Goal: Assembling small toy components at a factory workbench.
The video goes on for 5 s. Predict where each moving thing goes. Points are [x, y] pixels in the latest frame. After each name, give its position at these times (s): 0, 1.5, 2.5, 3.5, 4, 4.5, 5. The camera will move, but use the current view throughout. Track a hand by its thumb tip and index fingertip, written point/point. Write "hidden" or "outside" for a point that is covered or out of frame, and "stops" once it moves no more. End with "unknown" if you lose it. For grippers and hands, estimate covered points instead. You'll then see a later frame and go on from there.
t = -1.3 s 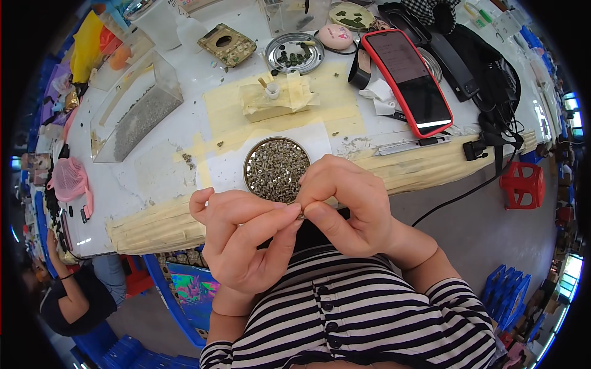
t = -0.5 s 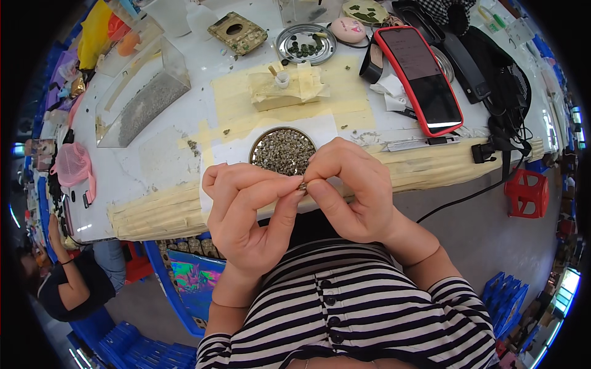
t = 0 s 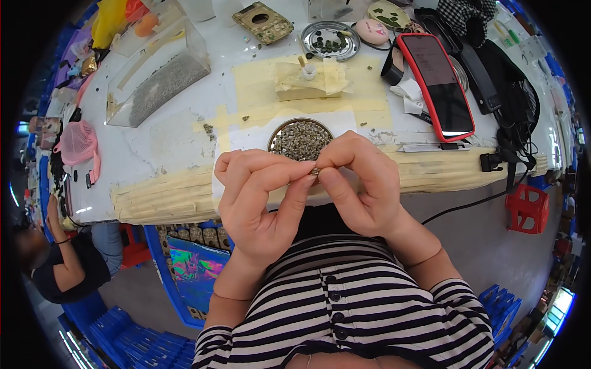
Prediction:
small olive toy component: [315, 172] [321, 178] [326, 202] [323, 171] [323, 171] [323, 170] [331, 172]
left hand: [310, 176]/[306, 167] [310, 180]/[315, 173] [323, 200]/[323, 192] [315, 175]/[314, 167] stops
right hand: [317, 174]/[321, 168] [319, 180]/[325, 172] [326, 200]/[324, 191] [328, 170]/[328, 167] [325, 171]/[326, 166] [326, 169]/[328, 165] [331, 168]/[335, 164]

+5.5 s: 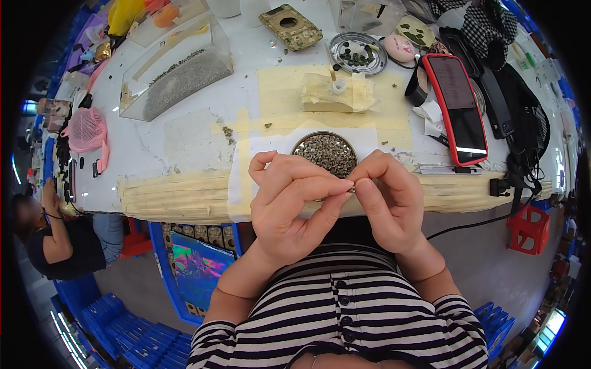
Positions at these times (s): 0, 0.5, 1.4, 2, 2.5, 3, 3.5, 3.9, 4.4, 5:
small olive toy component: [352, 190] [350, 189] [351, 188] [251, 157] [242, 145] [245, 145] [319, 194] [296, 181] [312, 178] [330, 174]
left hand: [341, 193]/[345, 187] [339, 192]/[342, 186] [338, 192]/[342, 186] [249, 165]/[244, 158] [238, 154]/[235, 150] [242, 156]/[238, 150] [298, 198]/[298, 192] [288, 188]/[285, 178] [318, 206]/[326, 204] [319, 183]/[322, 170]
right hand: [352, 185]/[351, 182] [348, 189]/[352, 184] [351, 184]/[352, 183] [403, 358]/outside [372, 361]/outside [372, 355]/[390, 359] [346, 232]/[349, 194] [394, 191]/[386, 190] [335, 212]/[330, 186] [328, 180]/[326, 168]

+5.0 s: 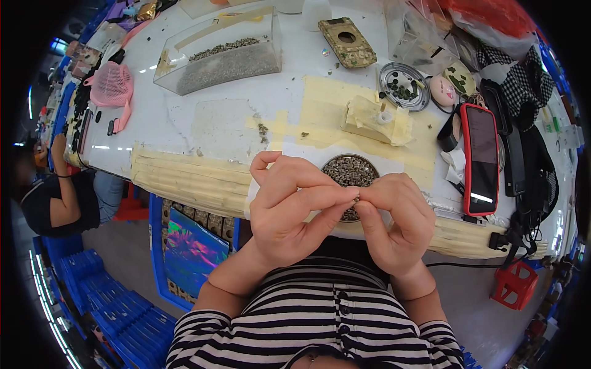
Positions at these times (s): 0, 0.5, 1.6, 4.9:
small olive toy component: [356, 198] [336, 194] [291, 141] [294, 137]
left hand: [343, 203]/[351, 194] [325, 196]/[329, 188] [283, 148]/[283, 145] unknown
right hand: [352, 202]/[355, 192] [360, 204]/[363, 188] [385, 191]/[388, 179] [479, 189]/[480, 178]

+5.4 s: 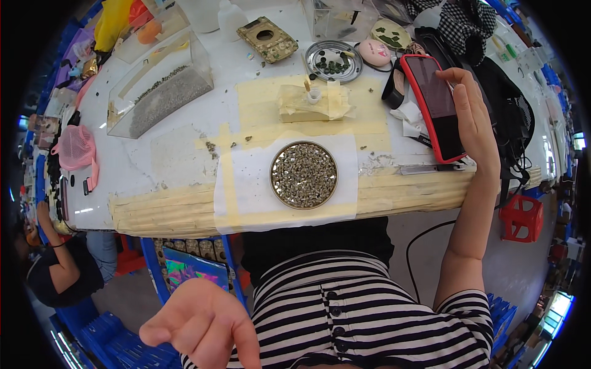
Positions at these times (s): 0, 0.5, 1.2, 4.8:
left hand: outside [253, 272]/[218, 271] [230, 172]/[223, 161] [418, 338]/[417, 333]
right hand: [456, 82]/[444, 75] [485, 83]/[463, 68] [502, 153]/[492, 149] unknown

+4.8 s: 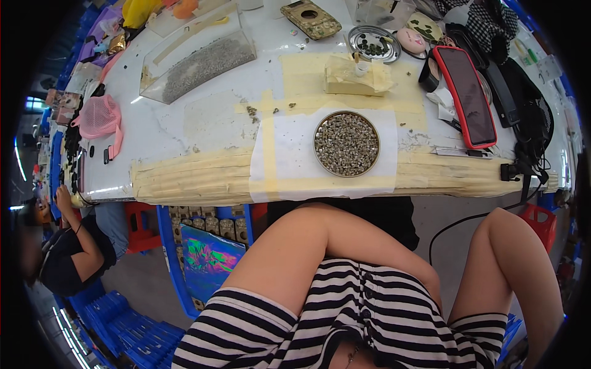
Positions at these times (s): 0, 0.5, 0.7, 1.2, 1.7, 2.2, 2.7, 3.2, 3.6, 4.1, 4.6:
left hand: [437, 333]/[433, 330] [434, 329]/[423, 318] [418, 295]/[413, 283] [291, 263]/[292, 248] [261, 278]/[262, 272] [275, 268]/[267, 265] [242, 178]/[237, 168] [254, 126]/[251, 104] [253, 128]/[253, 105] [255, 129]/[255, 116] [253, 128]/[247, 121]

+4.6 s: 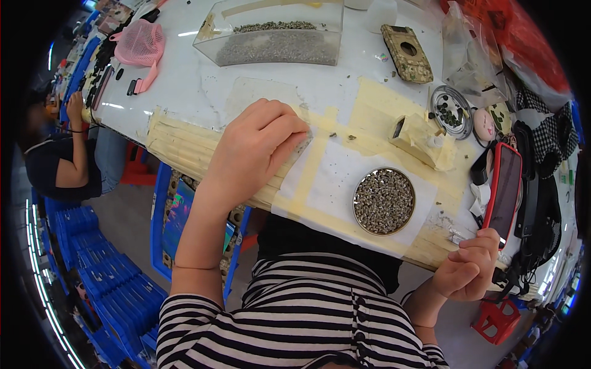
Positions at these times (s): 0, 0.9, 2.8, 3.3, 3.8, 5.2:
left hand: [301, 138]/[298, 129] [291, 127]/[284, 116] [284, 117]/[293, 90] [286, 119]/[297, 87] [287, 121]/[299, 92] [288, 123]/[301, 93]

